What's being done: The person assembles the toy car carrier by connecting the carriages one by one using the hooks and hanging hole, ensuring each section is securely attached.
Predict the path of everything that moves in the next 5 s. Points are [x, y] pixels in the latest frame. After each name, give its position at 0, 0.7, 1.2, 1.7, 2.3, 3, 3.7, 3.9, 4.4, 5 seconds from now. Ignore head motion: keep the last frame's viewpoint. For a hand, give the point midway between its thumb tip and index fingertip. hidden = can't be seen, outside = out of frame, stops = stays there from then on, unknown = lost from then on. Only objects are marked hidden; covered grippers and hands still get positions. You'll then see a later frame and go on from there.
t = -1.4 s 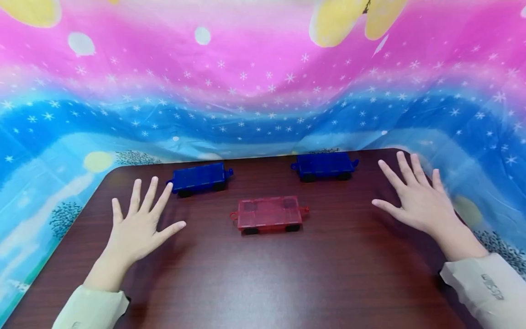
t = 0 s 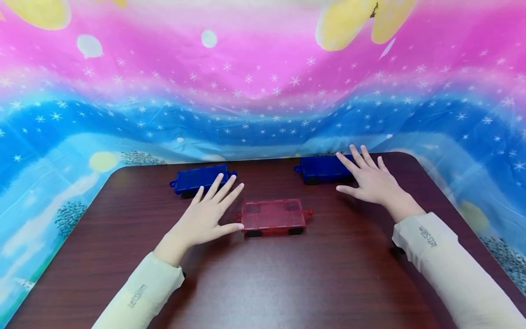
blue toy carriage: [328, 168] [328, 168] [328, 168] [327, 168] [332, 171] [340, 178] [343, 187] [344, 191] [346, 200] [345, 207]
left hand: [245, 206] [264, 214] [267, 216] stops
right hand: [340, 170] [328, 168] [327, 168] [328, 169] [333, 175] [345, 181] [350, 192] [349, 196] [351, 204] [352, 212]

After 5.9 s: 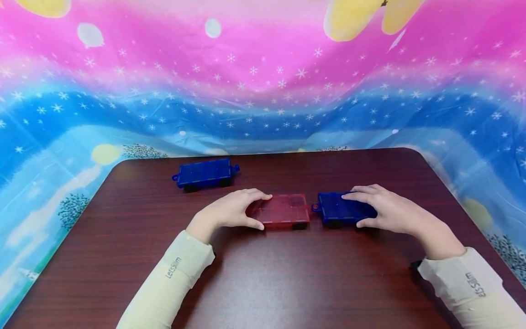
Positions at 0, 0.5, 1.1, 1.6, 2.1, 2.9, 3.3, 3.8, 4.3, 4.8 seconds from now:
blue toy carriage: [205, 174] [205, 174] [205, 174] [205, 174] [205, 174] [205, 173] [203, 172] [203, 173] [200, 178] [197, 183]
left hand: [270, 213] [272, 213] [260, 209] [218, 191] [205, 173] [206, 173] [205, 173] [204, 175] [199, 180] [195, 187]
right hand: [354, 212] [356, 212] [341, 204] [317, 199] [295, 203] [283, 214] stops

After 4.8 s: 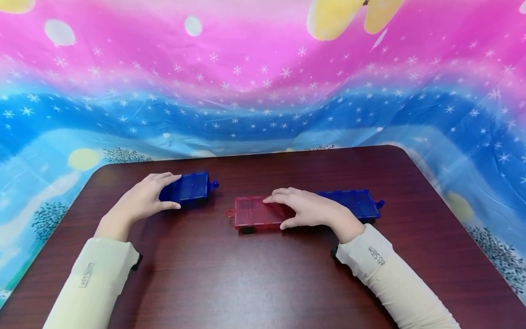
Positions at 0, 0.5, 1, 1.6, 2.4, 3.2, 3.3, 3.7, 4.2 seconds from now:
blue toy carriage: [182, 187] [178, 198] [176, 209] [184, 217] [190, 217] stops
left hand: [181, 191] [178, 202] [175, 212] [183, 220] [191, 220] stops

